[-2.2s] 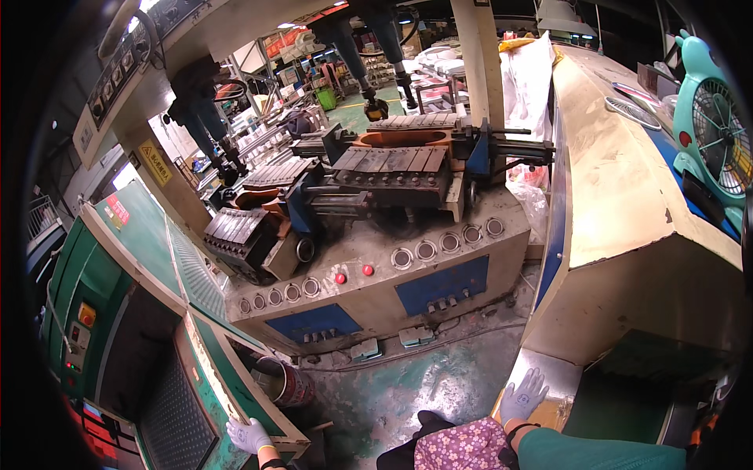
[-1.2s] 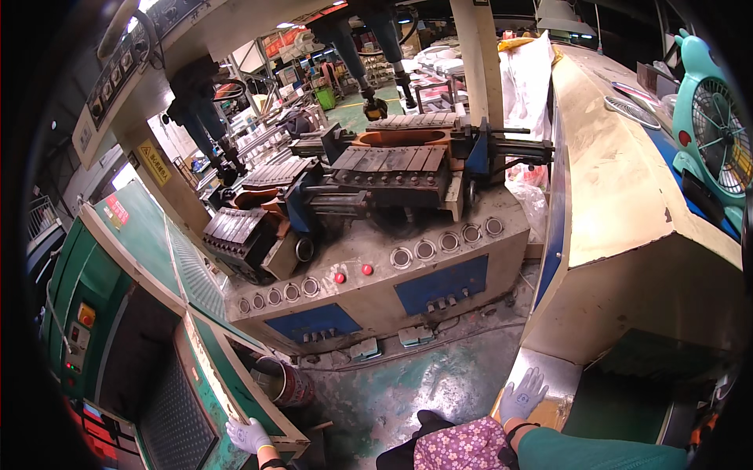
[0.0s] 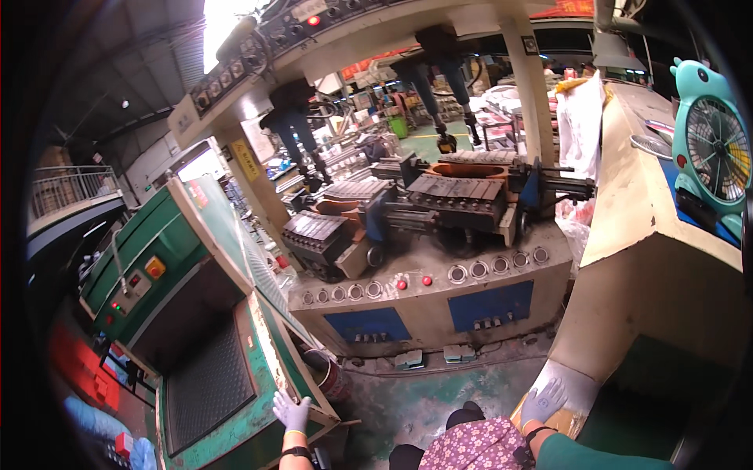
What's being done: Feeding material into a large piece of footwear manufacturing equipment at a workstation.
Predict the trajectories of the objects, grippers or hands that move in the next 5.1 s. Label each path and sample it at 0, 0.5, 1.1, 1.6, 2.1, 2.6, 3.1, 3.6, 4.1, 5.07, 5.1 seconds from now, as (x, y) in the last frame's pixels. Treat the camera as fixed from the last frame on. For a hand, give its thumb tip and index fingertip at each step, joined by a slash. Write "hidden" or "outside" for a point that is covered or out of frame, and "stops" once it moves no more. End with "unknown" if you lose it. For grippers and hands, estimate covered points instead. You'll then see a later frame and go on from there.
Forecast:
green strip curtain: (665, 376) (665, 376) (665, 376) (665, 376) (665, 376) (665, 376) (665, 376) (665, 376) (673, 361) (697, 320) (692, 321)
left hand: (311, 401)/(282, 390) (406, 467)/(404, 458) (431, 455)/(430, 449) (450, 453)/(448, 445) (449, 464)/(445, 457) (439, 464)/(439, 458) (441, 463)/(441, 457) (441, 463)/(441, 456) (446, 457)/(450, 452) (447, 441)/(454, 434) (445, 442)/(452, 436)
right hand: (536, 391)/(556, 378) (531, 393)/(550, 380) (537, 407)/(546, 389) (543, 412)/(552, 393) (538, 417)/(547, 396) (535, 418)/(545, 401) (537, 419)/(547, 401) (540, 417)/(549, 399) (661, 375)/(670, 366) (713, 296)/(705, 286) (711, 295)/(703, 286)

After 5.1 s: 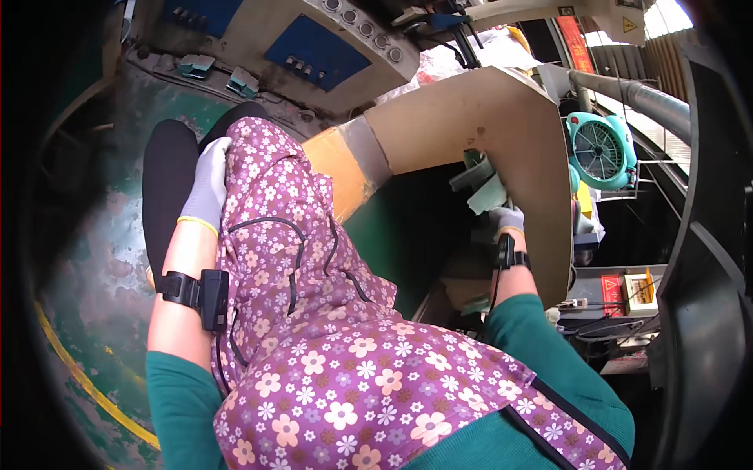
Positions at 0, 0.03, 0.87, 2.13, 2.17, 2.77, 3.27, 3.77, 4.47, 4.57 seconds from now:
green strip curtain: (488, 206) (483, 203) (452, 219) stops
left hand: (225, 140)/(233, 137) (222, 142)/(230, 139) (202, 147)/(221, 140) (210, 180)/(207, 177) (210, 181)/(206, 178) (194, 170)/(191, 169) (212, 172)/(214, 171) unknown
right hand: (512, 203)/(508, 192) (510, 202)/(506, 191) (390, 265)/(391, 267) (290, 160)/(300, 144) (290, 160)/(299, 144) (283, 160)/(292, 141) (289, 163)/(300, 143) (323, 147)/(338, 134) (321, 150)/(337, 138) (327, 155)/(342, 142)

